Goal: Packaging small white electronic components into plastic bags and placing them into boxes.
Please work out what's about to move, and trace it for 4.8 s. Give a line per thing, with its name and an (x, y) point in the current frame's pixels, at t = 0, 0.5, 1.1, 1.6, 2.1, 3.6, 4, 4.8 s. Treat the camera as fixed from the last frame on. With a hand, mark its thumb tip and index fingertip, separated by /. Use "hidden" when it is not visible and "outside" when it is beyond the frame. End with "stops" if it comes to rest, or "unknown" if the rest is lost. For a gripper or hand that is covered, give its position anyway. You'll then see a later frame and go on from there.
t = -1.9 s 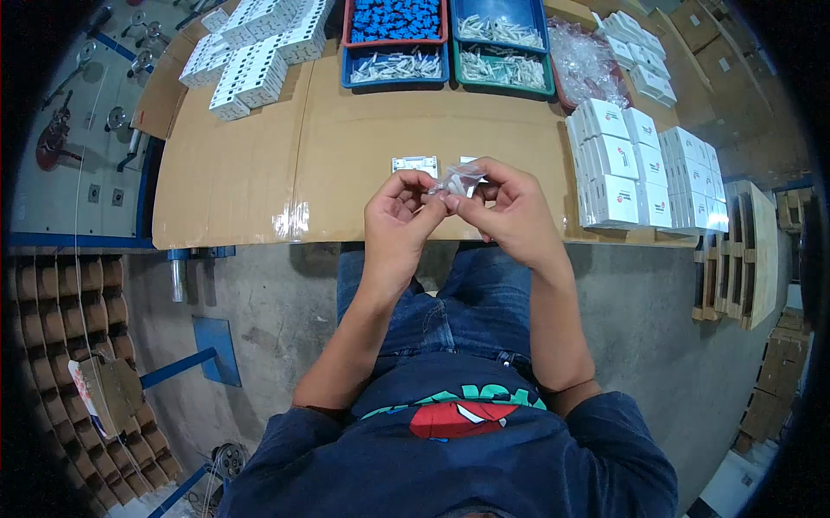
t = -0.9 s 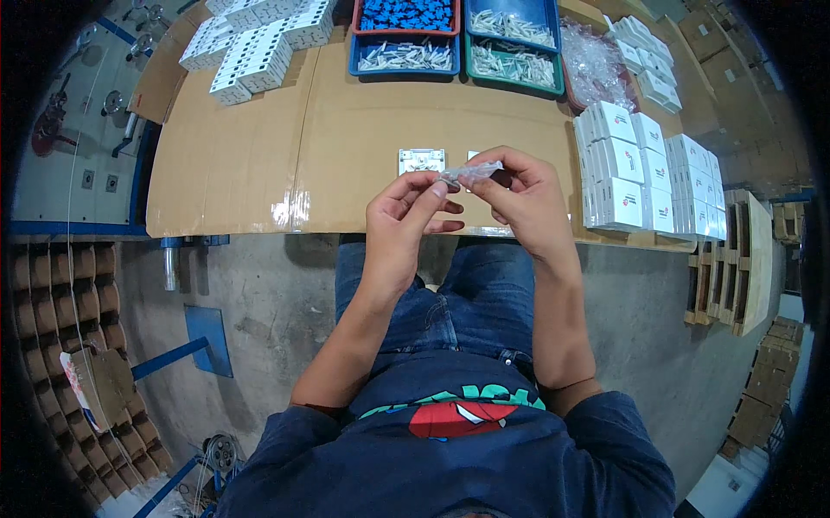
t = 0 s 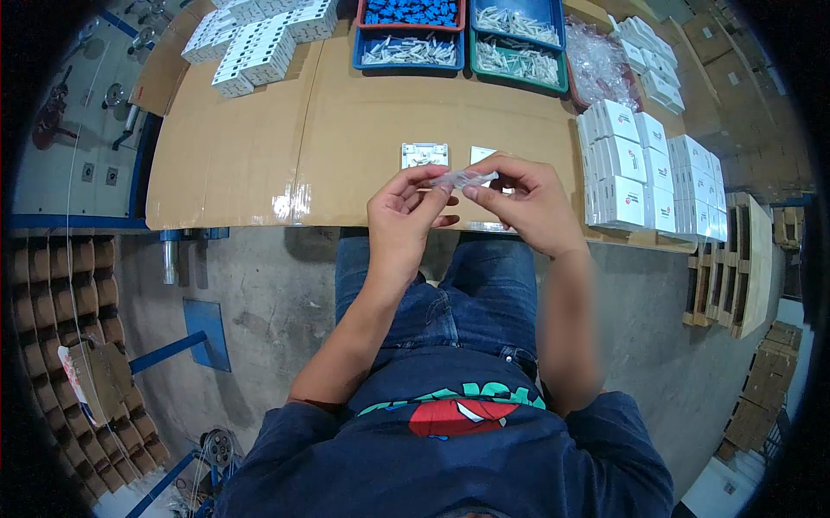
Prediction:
left hand: (448, 186)/(443, 168) (458, 192)/(457, 178) (447, 187)/(444, 172) (443, 190)/(444, 175) (431, 182)/(437, 173) (443, 188)/(443, 171) (437, 185)/(440, 171) (451, 192)/(445, 168)
right hand: (470, 191)/(466, 177) (477, 186)/(475, 177) (478, 179)/(482, 173) (468, 189)/(468, 175) (465, 179)/(468, 173) (464, 177)/(465, 172) (465, 189)/(461, 177) (471, 187)/(470, 172)

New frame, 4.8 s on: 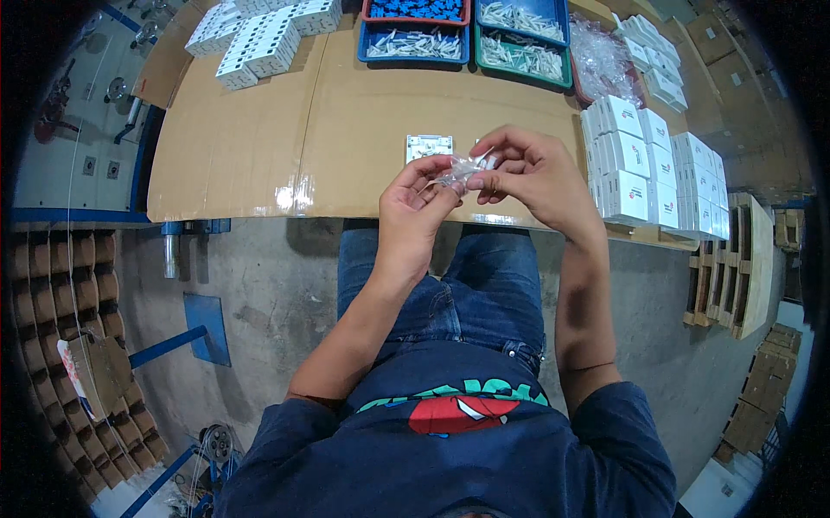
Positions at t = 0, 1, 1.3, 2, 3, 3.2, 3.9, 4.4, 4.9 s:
left hand: (458, 182)/(451, 158) (455, 183)/(456, 164) (457, 192)/(455, 165) (462, 195)/(458, 168) (444, 180)/(451, 167) (446, 181)/(453, 167) (457, 193)/(454, 170) (452, 186)/(449, 168) (440, 178)/(448, 157)
right hand: (478, 177)/(477, 162) (479, 173)/(470, 163) (482, 179)/(474, 162) (468, 183)/(475, 169) (486, 176)/(488, 172) (483, 179)/(484, 171) (479, 178)/(476, 161) (475, 176)/(482, 169) (481, 192)/(469, 179)

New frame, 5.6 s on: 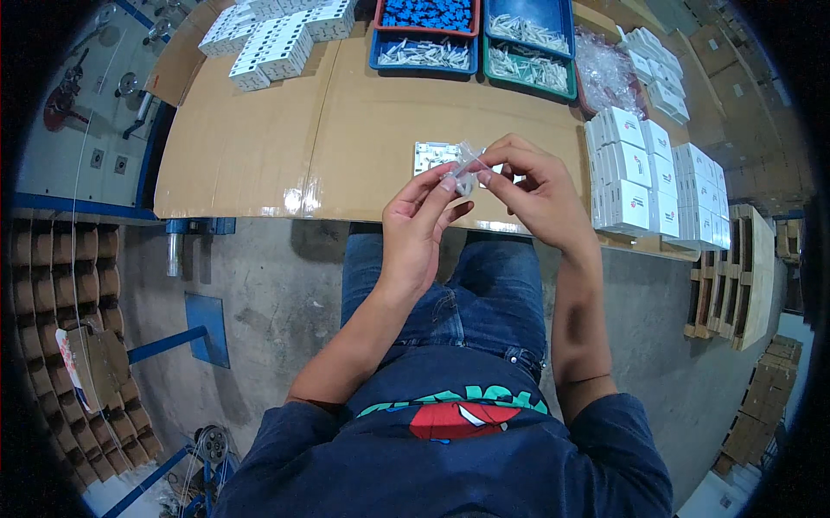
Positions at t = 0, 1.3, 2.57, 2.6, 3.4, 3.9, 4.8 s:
small clear plastic bag with white components: (464, 171) (455, 177) (468, 171) (467, 171) (478, 180) stops
left hand: (445, 183)/(451, 165) (447, 183)/(447, 176) (450, 188)/(449, 176) (449, 188)/(449, 175) (474, 203)/(470, 179) (477, 197)/(470, 177) (468, 183)/(468, 172)
right hand: (484, 177)/(478, 167) (466, 198)/(471, 164) (475, 191)/(475, 173) (476, 191)/(475, 172) (501, 165)/(498, 156) (499, 175)/(495, 166) (492, 167)/(490, 158)

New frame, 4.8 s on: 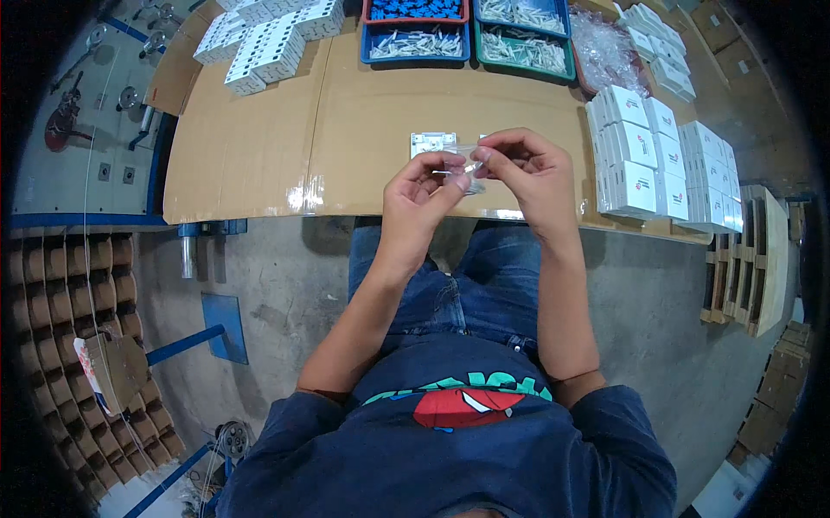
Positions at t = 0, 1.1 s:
left hand: (459, 173)/(458, 161) (436, 164)/(436, 151)

